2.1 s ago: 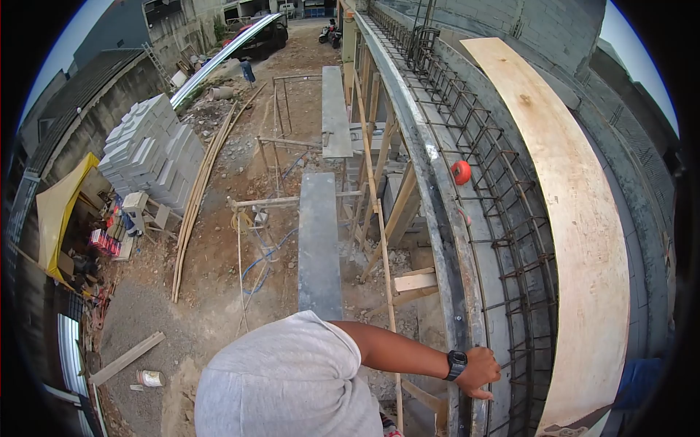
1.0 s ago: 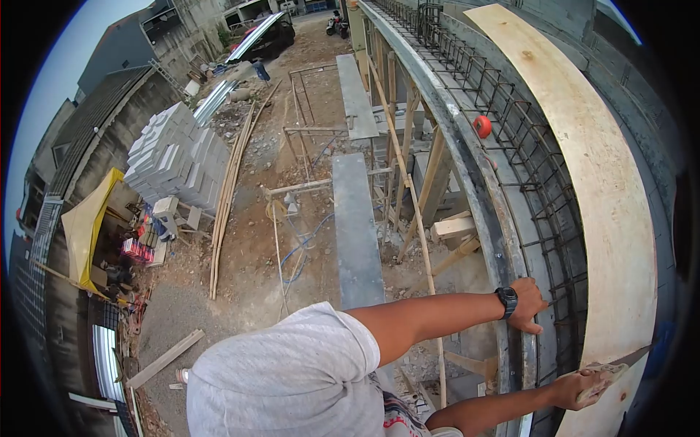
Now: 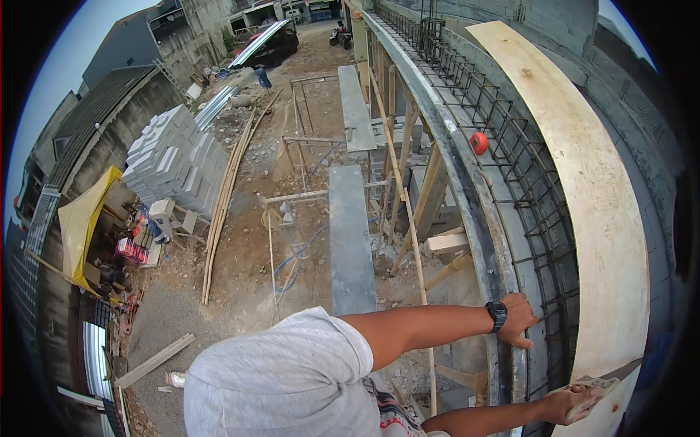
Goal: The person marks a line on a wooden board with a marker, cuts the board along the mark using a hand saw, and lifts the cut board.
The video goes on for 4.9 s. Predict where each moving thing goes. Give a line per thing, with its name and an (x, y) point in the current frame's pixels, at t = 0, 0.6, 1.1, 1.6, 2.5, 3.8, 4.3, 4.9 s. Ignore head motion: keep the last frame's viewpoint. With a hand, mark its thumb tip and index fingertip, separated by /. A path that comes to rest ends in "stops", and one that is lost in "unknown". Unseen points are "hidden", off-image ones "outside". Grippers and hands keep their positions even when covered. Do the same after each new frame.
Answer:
hand saw with wooden handle: (605, 381) (607, 381) (606, 380) (613, 376) (614, 377) (614, 366) stops
long plywood board: (596, 191) (596, 191) (596, 191) (596, 191) (613, 247) (623, 217) (614, 176) (610, 160)
left hand: (526, 343)/(521, 323) (526, 343)/(520, 323) (526, 343)/(521, 323) (535, 344)/(533, 325) (651, 346)/(642, 339) (657, 337)/(662, 322) (587, 349)/(611, 330) (537, 326)/(531, 310)
right hand: (595, 390)/(592, 392) (594, 391)/(592, 394) (594, 390)/(592, 393) (596, 386)/(597, 390) (589, 383)/(592, 392) (588, 372)/(593, 384) (591, 362)/(597, 376) (592, 362)/(595, 360)

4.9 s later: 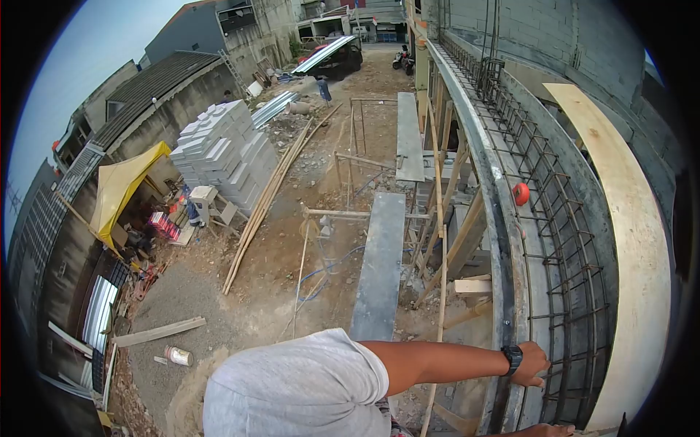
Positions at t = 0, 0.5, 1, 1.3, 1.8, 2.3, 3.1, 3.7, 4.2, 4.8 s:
hand saw with wooden handle: (596, 433) (595, 433) (593, 433) (593, 433) (591, 433) (589, 434) (592, 432) (597, 433) outside hidden
long plywood board: (637, 224) (637, 224) (637, 224) (637, 224) (637, 224) (637, 224) (637, 224) (647, 303) (643, 308) (642, 309)
left hand: (537, 383)/(536, 367) (536, 383)/(533, 368) (536, 381)/(534, 367) (539, 380)/(546, 363) (542, 378)/(553, 361) (543, 378)/(550, 363) (551, 381)/(551, 372) unknown
right hand: (577, 427)/(581, 425) (577, 426)/(582, 431) (578, 424)/(582, 436) (578, 422)/(582, 435) (575, 424)/(580, 433) (571, 424)/outside (572, 425)/outside (574, 428)/outside (550, 436)/outside outside

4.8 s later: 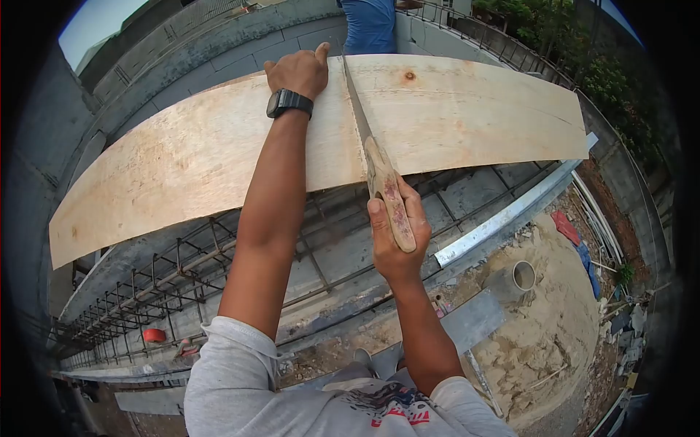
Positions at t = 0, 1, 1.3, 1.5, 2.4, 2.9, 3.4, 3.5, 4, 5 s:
hand saw with wooden handle: (372, 151) (375, 155) (388, 187) (379, 182) (380, 231) (384, 231) (374, 189) (371, 161) (379, 203) (375, 186)
left hand: (328, 45)/(313, 65) (326, 51)/(310, 68) (328, 48)/(312, 65) (328, 51)/(311, 67) (320, 52)/(308, 67) (319, 55)/(307, 69) (318, 56)/(309, 69) (317, 54)/(309, 67) (320, 58)/(308, 70) (320, 65)/(307, 71)
right hand: (378, 220)/(395, 192) (379, 221)/(397, 194) (384, 245)/(404, 217) (376, 256)/(398, 227) (378, 290)/(401, 262) (376, 293)/(401, 266) (369, 255)/(394, 229) (365, 230)/(392, 204) (370, 273)/(397, 246) (363, 261)/(395, 231)

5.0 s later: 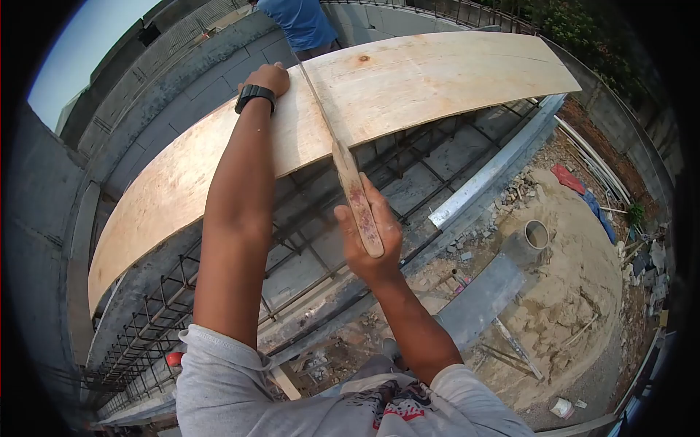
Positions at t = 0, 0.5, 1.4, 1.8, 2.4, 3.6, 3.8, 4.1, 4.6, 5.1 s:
hand saw with wooden handle: (340, 153) (333, 150) (358, 181) (347, 159) (345, 147) (354, 178) (344, 158) (342, 148) (345, 160) (364, 183)
right hand: (345, 228)/(370, 192) (341, 218)/(366, 180) (353, 255)/(380, 217) (349, 235)/(370, 199) (349, 210)/(368, 178) (350, 226)/(371, 196) (349, 227)/(369, 196) (345, 213)/(364, 185) (345, 221)/(368, 192) (368, 260)/(393, 225)

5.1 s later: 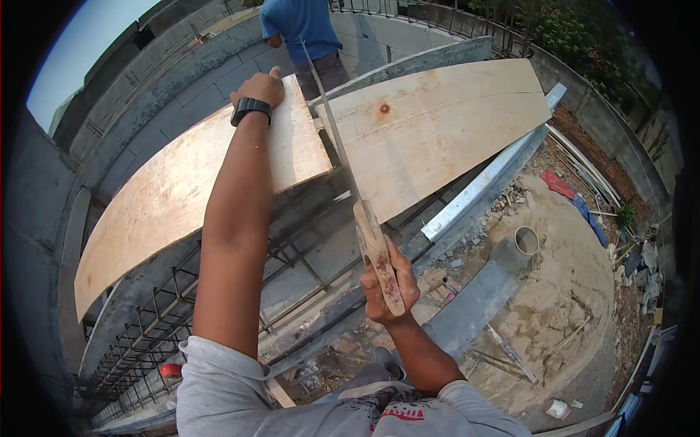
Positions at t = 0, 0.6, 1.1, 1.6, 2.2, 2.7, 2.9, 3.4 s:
hand saw with wooden handle: (358, 197) (352, 247) (393, 210) (338, 200) (364, 227) stops
long plywood board: (188, 178) (182, 186) (192, 176) (178, 185) (151, 184) (48, 185) (57, 206) (148, 160)
left hand: (276, 69)/(262, 83) (281, 78)/(268, 91) (278, 69)/(262, 85) (286, 59)/(268, 84) (281, 28)/(264, 58) unknown
right hand: (364, 275)/(388, 240) (362, 309)/(382, 277) (384, 271)/(417, 238) (269, 310)/(303, 255) (416, 256)/(423, 231) unknown

